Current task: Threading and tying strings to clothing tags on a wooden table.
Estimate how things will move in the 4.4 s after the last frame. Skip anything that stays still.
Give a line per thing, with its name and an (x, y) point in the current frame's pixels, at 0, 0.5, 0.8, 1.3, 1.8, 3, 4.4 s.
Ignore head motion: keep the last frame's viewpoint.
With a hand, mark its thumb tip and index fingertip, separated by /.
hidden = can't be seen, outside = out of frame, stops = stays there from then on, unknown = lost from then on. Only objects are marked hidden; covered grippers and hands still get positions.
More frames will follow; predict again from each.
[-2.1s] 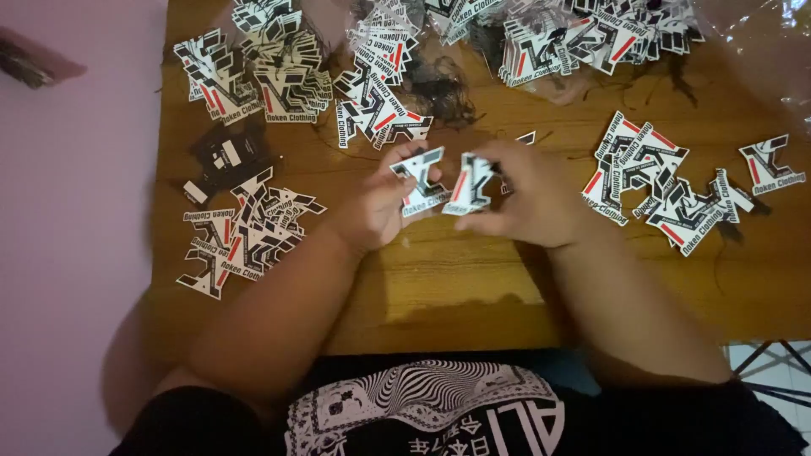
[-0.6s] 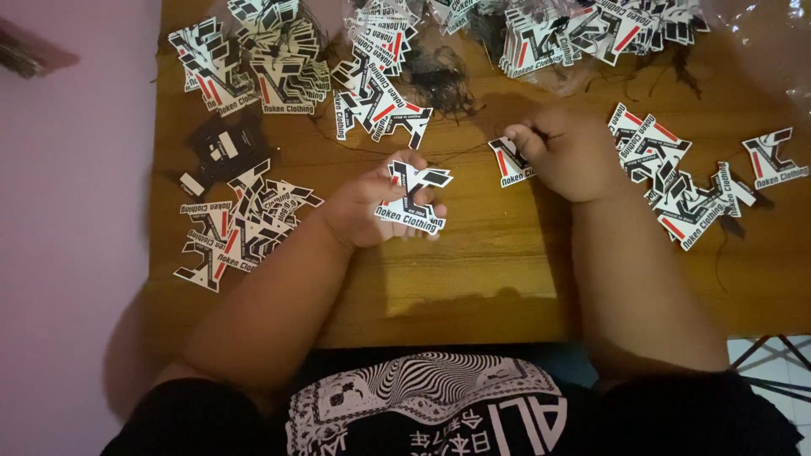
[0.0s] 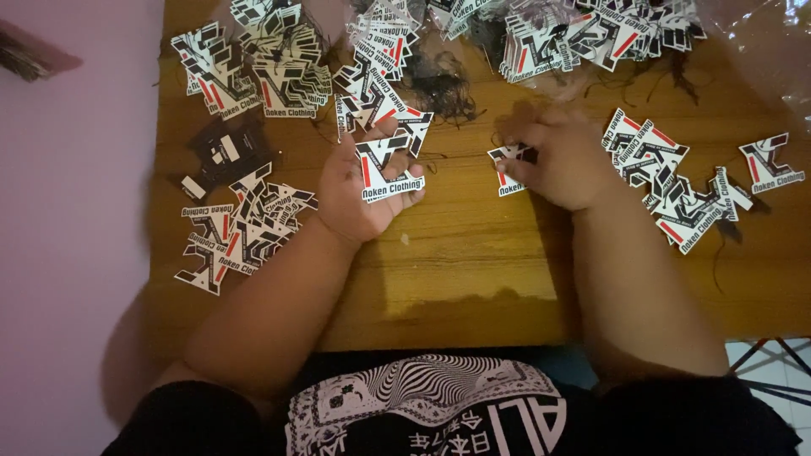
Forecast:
stack of white clothing tags: (390, 171) (396, 170) (401, 171) (436, 202) (436, 210) (409, 181) (418, 191)
white K-shaped clothing tag: (511, 170) (509, 195) (490, 202) (453, 212) (437, 210) (409, 181) (419, 192)
left hand: (350, 140)/(392, 124) (371, 157)/(398, 135) (377, 156)/(411, 142) (443, 225)/(447, 172) (429, 232)/(452, 177) (384, 163)/(416, 152) (400, 186)/(435, 159)
right hand: (499, 165)/(505, 140) (499, 169)/(504, 165) (492, 181)/(494, 177) (451, 196)/(455, 196) (472, 171)/(478, 162) (560, 136)/(594, 108) (508, 165)/(513, 159)

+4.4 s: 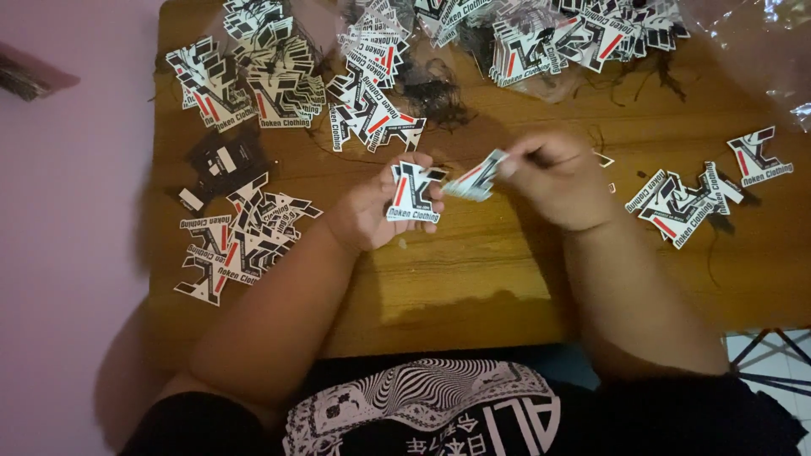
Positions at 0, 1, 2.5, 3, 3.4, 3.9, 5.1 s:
stack of white clothing tags: (413, 194) (417, 201) (414, 190) (419, 190) (425, 209) (394, 189) (392, 172)
white K-shaped clothing tag: (476, 179) (417, 201) (414, 190) hidden hidden hidden hidden
white K-shaped clothing tag: hidden (546, 167) (475, 149) (475, 149) (475, 149) (475, 149) (519, 127)
white K-shaped clothing tag: hidden hidden (542, 142) (430, 220) (426, 209) (394, 189) (392, 172)
left hand: (395, 189)/(428, 161) (417, 185)/(424, 180) (410, 174)/(423, 162) (425, 215)/(435, 163) (425, 209)/(440, 182) (380, 169)/(404, 152) (359, 158)/(396, 138)
right hand: (500, 164)/(504, 159) (536, 130)/(537, 124) (573, 131)/(564, 131) (444, 196)/(432, 193) (463, 180)/(460, 175) (522, 129)/(527, 123) (535, 130)/(556, 127)

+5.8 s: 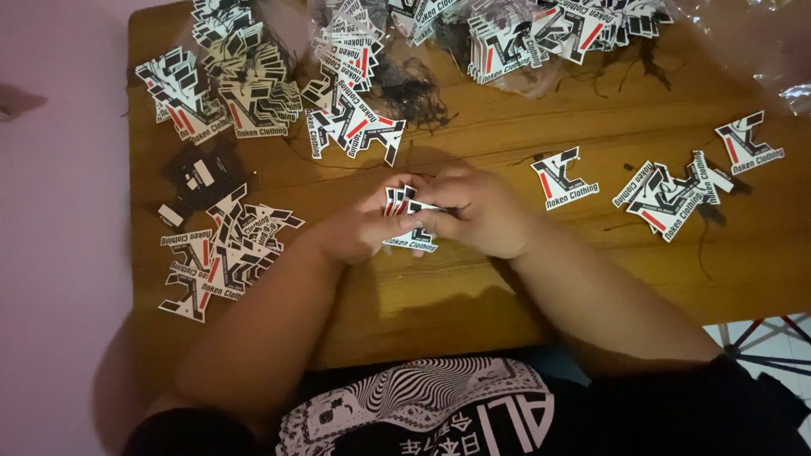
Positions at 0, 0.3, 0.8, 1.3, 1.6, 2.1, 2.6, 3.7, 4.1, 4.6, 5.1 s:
stack of white clothing tags: (405, 215) (405, 217) (401, 210) (404, 205) stops
white K-shaped clothing tag: (413, 224) (405, 223) (405, 215) (415, 198) (416, 201) (418, 193) (418, 192) (422, 193) (417, 199) (410, 191) (408, 198)
left hand: (414, 226)/(427, 186) (407, 223)/(425, 187) (404, 209)/(414, 177) (406, 211)/(412, 173) (410, 213)/(414, 174) (412, 201)/(409, 169) (410, 205)/(410, 171) (407, 208)/(410, 177) (404, 201)/(407, 173) (393, 193)/(400, 167) (405, 210)/(411, 174)
right hand: (415, 223)/(412, 203) (429, 216)/(427, 202) (425, 200)/(435, 190) (429, 196)/(428, 192) (433, 206)/(437, 200) (428, 193)/(437, 189) (432, 197)/(438, 192) (442, 190)/(442, 195) (433, 202)/(433, 209) (435, 235)/(444, 238) (449, 242)/(449, 242)

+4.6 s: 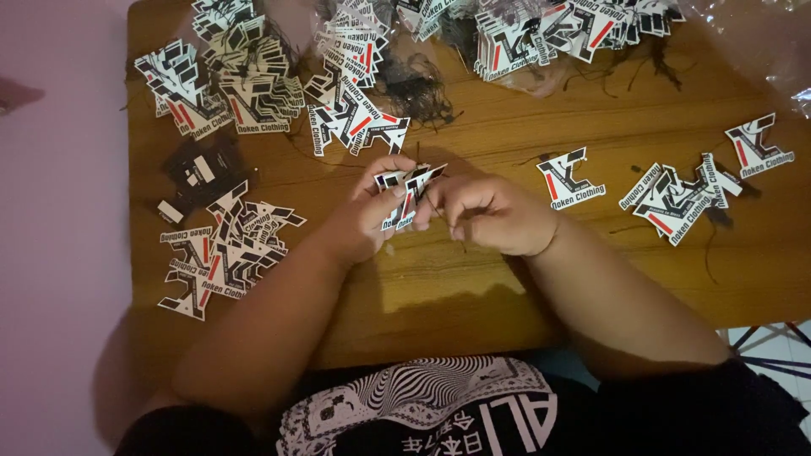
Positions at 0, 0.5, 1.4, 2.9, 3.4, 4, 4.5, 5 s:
white K-shaped clothing tag: (417, 194) (415, 201) (409, 211) (404, 209) (404, 205) (404, 207) hidden hidden
white K-shaped clothing tag: (569, 180) (569, 180) (569, 180) (569, 180) (553, 183) (458, 236) (415, 229) (413, 224)
left hand: (398, 192)/(404, 165) (409, 210)/(415, 173) (412, 207)/(421, 181) (407, 201)/(415, 186) (406, 192)/(417, 175) (409, 211)/(421, 177) (414, 216)/(416, 178) (417, 228)/(419, 180)
right hand: (440, 237)/(449, 240) (454, 244)/(454, 244) (510, 158)/(504, 159) (557, 143)/(577, 156) (542, 174)/(562, 136) (460, 209)/(461, 211) (436, 221)/(438, 209) (432, 226)/(435, 220)

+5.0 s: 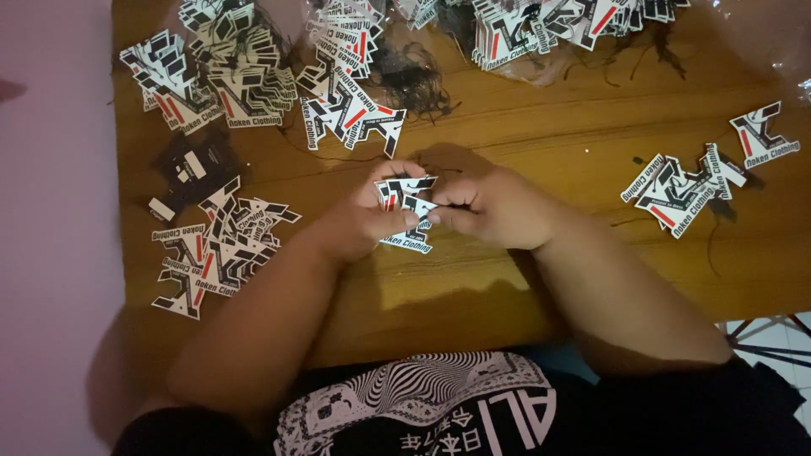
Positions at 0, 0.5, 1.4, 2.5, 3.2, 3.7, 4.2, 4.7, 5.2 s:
stack of white clothing tags: (404, 212) (409, 218) (406, 227) (418, 213) (423, 212) (424, 199) (417, 193) (358, 186) (134, 91)
left hand: (413, 225)/(415, 176) (406, 220)/(414, 181) (414, 233)/(427, 203) (423, 236)/(422, 179) (425, 232)/(416, 175) (419, 218)/(406, 188) (410, 213)/(407, 184) (357, 204)/(344, 170) (137, 114)/(119, 101)
right hand: (429, 223)/(431, 217) (443, 193)/(444, 203) (498, 114)/(491, 129) (422, 226)/(408, 205) (429, 217)/(421, 200) (442, 208)/(438, 188) (445, 186)/(448, 170) (484, 114)/(483, 126) (501, 95)/(494, 111)

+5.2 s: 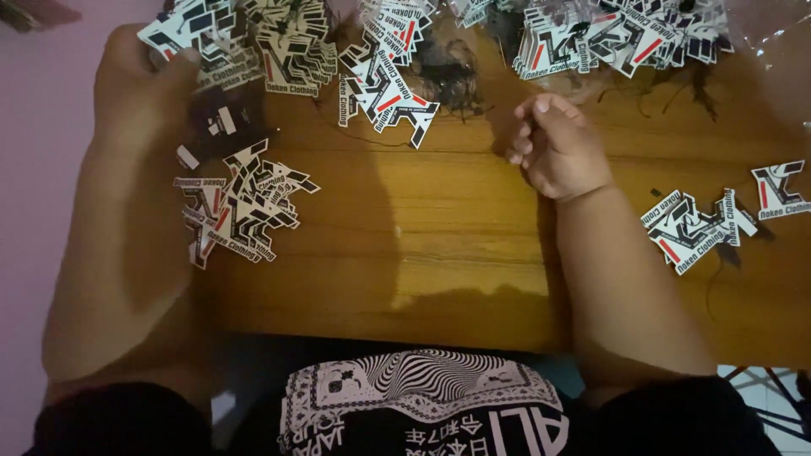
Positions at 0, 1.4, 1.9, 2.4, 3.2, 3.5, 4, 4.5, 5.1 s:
stack of white clothing tags: (188, 30) (220, 59) stops
left hand: (185, 54)/(169, 39) (233, 83)/(215, 48) (226, 61)/(200, 42) (209, 96)/(178, 85) (218, 123)/(222, 86) (258, 120)/(245, 101) (271, 104)/(240, 83) (278, 120)/(243, 106) (259, 143)/(258, 91)

